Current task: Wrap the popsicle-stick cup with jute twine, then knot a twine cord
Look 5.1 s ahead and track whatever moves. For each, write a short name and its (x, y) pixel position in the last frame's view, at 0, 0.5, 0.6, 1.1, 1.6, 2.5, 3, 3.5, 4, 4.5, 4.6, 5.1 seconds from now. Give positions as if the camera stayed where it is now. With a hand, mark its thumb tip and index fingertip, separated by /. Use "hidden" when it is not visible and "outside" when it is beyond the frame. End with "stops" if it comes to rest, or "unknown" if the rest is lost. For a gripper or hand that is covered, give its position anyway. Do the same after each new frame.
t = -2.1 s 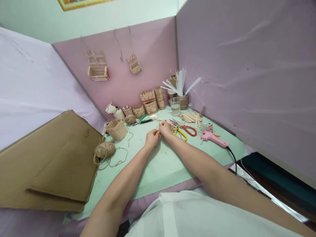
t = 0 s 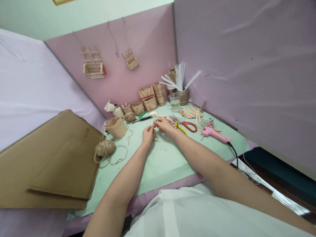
left hand: (154, 126)/(156, 127) (153, 128)/(155, 127) (153, 128)/(155, 128) (154, 128)/(155, 129) (153, 126)/(154, 129) (152, 123)/(153, 130) (151, 124)/(151, 130) (151, 126)/(151, 129) (152, 125)/(152, 131) (149, 121)/(154, 127) (150, 121)/(154, 127) (154, 123)/(155, 129)
right hand: (155, 122)/(155, 124) (154, 124)/(154, 126) (154, 125)/(154, 126) (154, 126)/(154, 127) (153, 119)/(153, 125) (153, 126)/(152, 128) (153, 128)/(151, 130) (152, 124)/(154, 129) (152, 123)/(154, 127) (156, 119)/(156, 123) stops

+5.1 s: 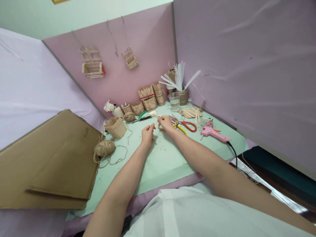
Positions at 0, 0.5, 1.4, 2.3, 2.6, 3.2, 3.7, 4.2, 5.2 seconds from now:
right hand: (158, 117)/(157, 122) (149, 125)/(151, 126) (153, 126)/(152, 128) (153, 125)/(152, 125) (154, 124)/(153, 125) (152, 123)/(153, 123) (152, 123)/(153, 124) stops

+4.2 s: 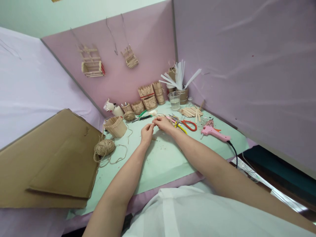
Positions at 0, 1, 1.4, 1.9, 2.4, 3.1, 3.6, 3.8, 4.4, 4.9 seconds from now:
left hand: (154, 124)/(156, 125) (153, 125)/(152, 127) (153, 124)/(151, 126) (153, 124)/(151, 125) (154, 124)/(152, 125) (152, 125)/(150, 127) (153, 124)/(151, 128) (153, 125)/(151, 128) (158, 126)/(156, 128) (159, 127)/(159, 129)

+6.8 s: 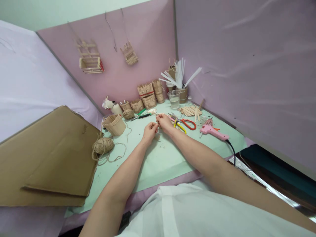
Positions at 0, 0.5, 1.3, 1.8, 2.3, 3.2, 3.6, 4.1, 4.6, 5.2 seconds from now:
jute twine cord: (158, 123) (158, 123) (154, 123) (152, 122) (151, 123) (149, 124) (148, 124) (148, 123) (149, 123) (151, 123)
left hand: (159, 123)/(158, 127) (159, 124)/(157, 128) (155, 125)/(155, 127) (154, 123)/(155, 128) (154, 121)/(154, 127) (148, 118)/(151, 126) (150, 119)/(151, 125) (145, 118)/(149, 129) (144, 119)/(150, 129) (146, 119)/(153, 128)
right hand: (156, 117)/(157, 119) (156, 118)/(157, 119) (153, 119)/(153, 119) (151, 120)/(152, 120) (150, 121)/(151, 122) (147, 125)/(149, 127) (146, 125)/(150, 128) (146, 124)/(150, 128) (149, 121)/(151, 126) (148, 120)/(155, 127)

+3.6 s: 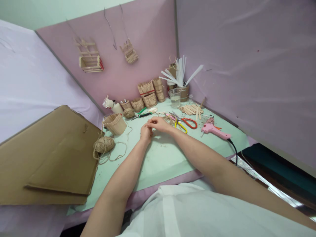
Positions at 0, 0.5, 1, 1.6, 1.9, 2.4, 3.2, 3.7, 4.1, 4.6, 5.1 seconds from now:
jute twine cord: (149, 123) (148, 122) (149, 122) (151, 122) (153, 123) (157, 122) (158, 122) (151, 122) (150, 123) (151, 122) (153, 122)
left hand: (151, 118)/(152, 125) (145, 117)/(149, 128) (145, 118)/(151, 128) (147, 118)/(153, 127) (151, 119)/(155, 129) (157, 121)/(157, 130) (158, 121)/(159, 129) (149, 118)/(150, 127) (148, 118)/(152, 126) (151, 119)/(154, 126) (154, 121)/(155, 126)
right hand: (147, 125)/(151, 127) (147, 123)/(150, 127) (149, 120)/(151, 125) (149, 119)/(155, 126) (150, 120)/(153, 124) (155, 115)/(157, 119) (156, 113)/(157, 119) (151, 122)/(150, 123) (151, 123)/(150, 125) (152, 122)/(153, 124) (155, 120)/(154, 122)

